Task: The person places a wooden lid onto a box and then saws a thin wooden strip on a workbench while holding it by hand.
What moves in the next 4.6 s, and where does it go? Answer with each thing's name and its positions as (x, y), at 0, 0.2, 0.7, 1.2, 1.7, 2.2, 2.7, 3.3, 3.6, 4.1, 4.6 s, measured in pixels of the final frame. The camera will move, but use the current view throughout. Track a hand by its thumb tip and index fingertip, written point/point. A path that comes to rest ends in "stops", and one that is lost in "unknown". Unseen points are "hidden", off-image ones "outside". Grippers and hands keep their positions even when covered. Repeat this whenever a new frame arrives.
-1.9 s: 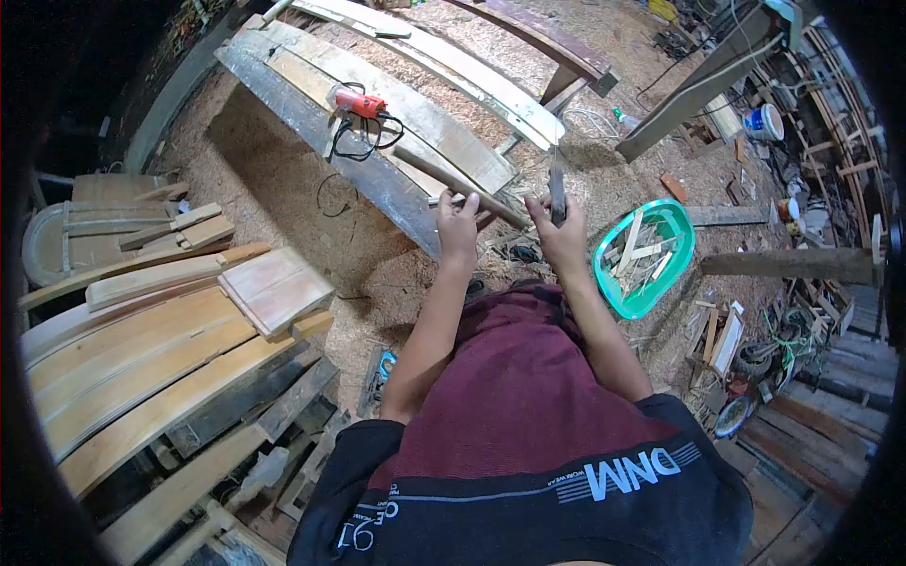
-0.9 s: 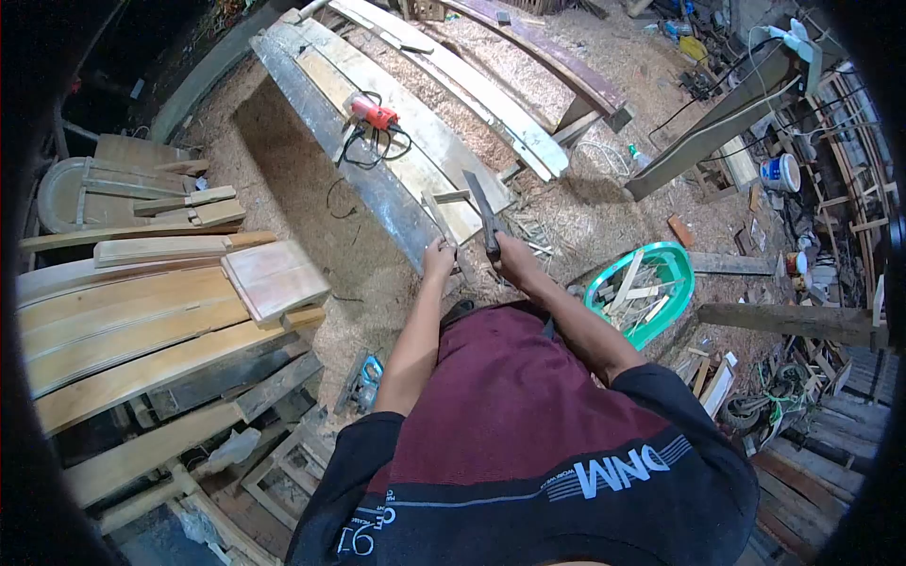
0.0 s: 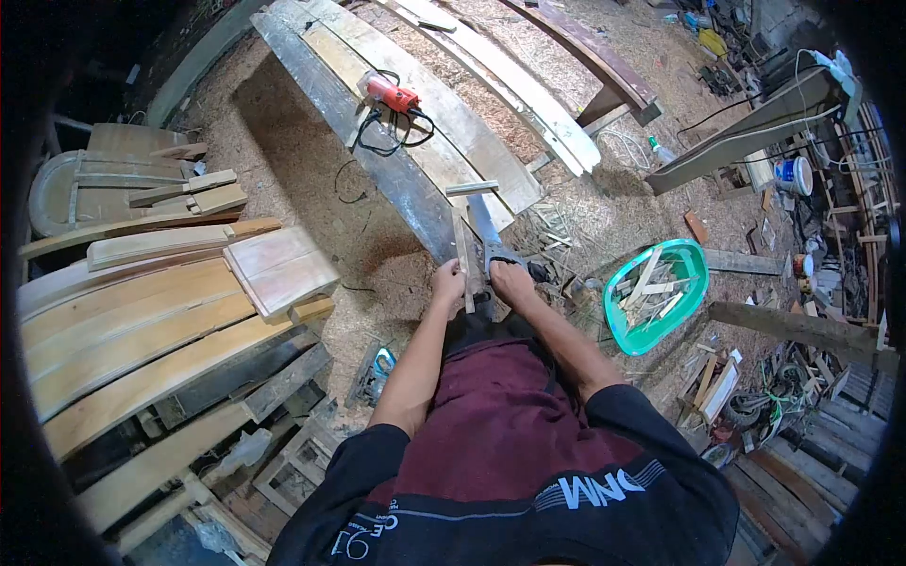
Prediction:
hand saw with dark handle: (490, 238) (489, 233) (489, 196) (523, 212) (549, 203) (551, 208) (538, 209) (535, 200) stops
long thin wooden strip: (463, 260) (459, 259) (447, 246) (482, 233) (516, 201) stops
left hand: (463, 269)/(460, 261) (459, 267)/(460, 260) (448, 258)/(447, 249) (479, 246)/(479, 236) (511, 209)/(510, 204) (516, 199)/(510, 179) (523, 192)/(523, 174) (523, 181)/(523, 165) stops
right hand: (496, 273)/(498, 272) (481, 277)/(493, 271) (472, 245)/(488, 241) (502, 263)/(517, 259) (532, 242)/(542, 246) (541, 232)/(545, 245) (533, 228)/(538, 239) (537, 227)/(541, 236) (538, 228)/(542, 237) (537, 225)/(540, 233) (541, 223)/(541, 228)

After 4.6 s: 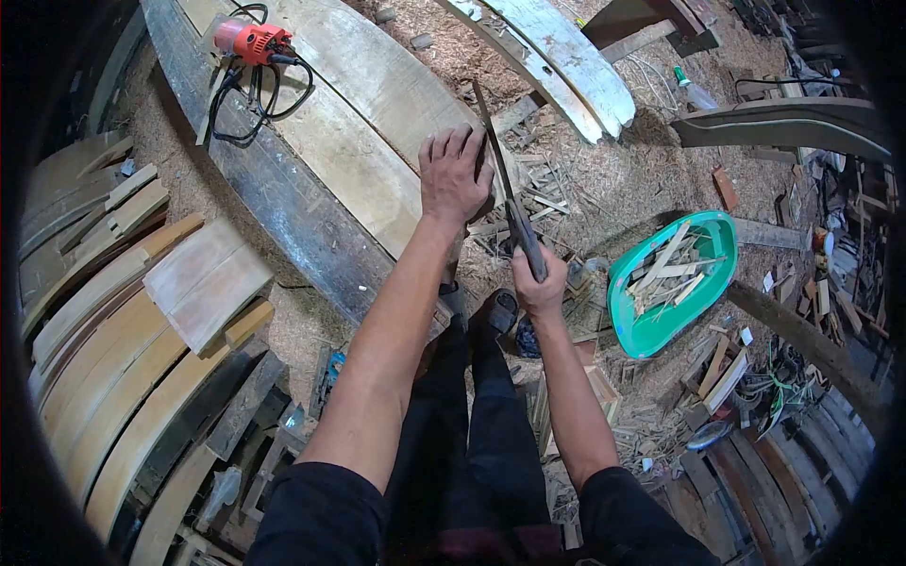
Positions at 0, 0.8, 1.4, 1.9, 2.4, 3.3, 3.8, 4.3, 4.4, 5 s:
hand saw with dark handle: (508, 191) (523, 171) (514, 200) (515, 185) (513, 172) (520, 217) (499, 220) stops
long thin wooden strip: (467, 209) (470, 191) (465, 210) (467, 209) (468, 207) (475, 206) (465, 228) (461, 233) stops
left hand: (486, 164)/(480, 127) (487, 162)/(469, 134) (490, 162)/(485, 133) (482, 163)/(483, 131) (490, 164)/(489, 133) (477, 162)/(455, 130) (485, 153)/(453, 115) stops
right hand: (518, 252)/(520, 256) (530, 229)/(531, 244) (520, 261)/(522, 269) (525, 245)/(527, 256) (524, 229)/(526, 241) (511, 276)/(513, 291) (482, 278)/(482, 295) (489, 279)/(489, 294) (493, 270)/(491, 284) (493, 280)/(493, 287)

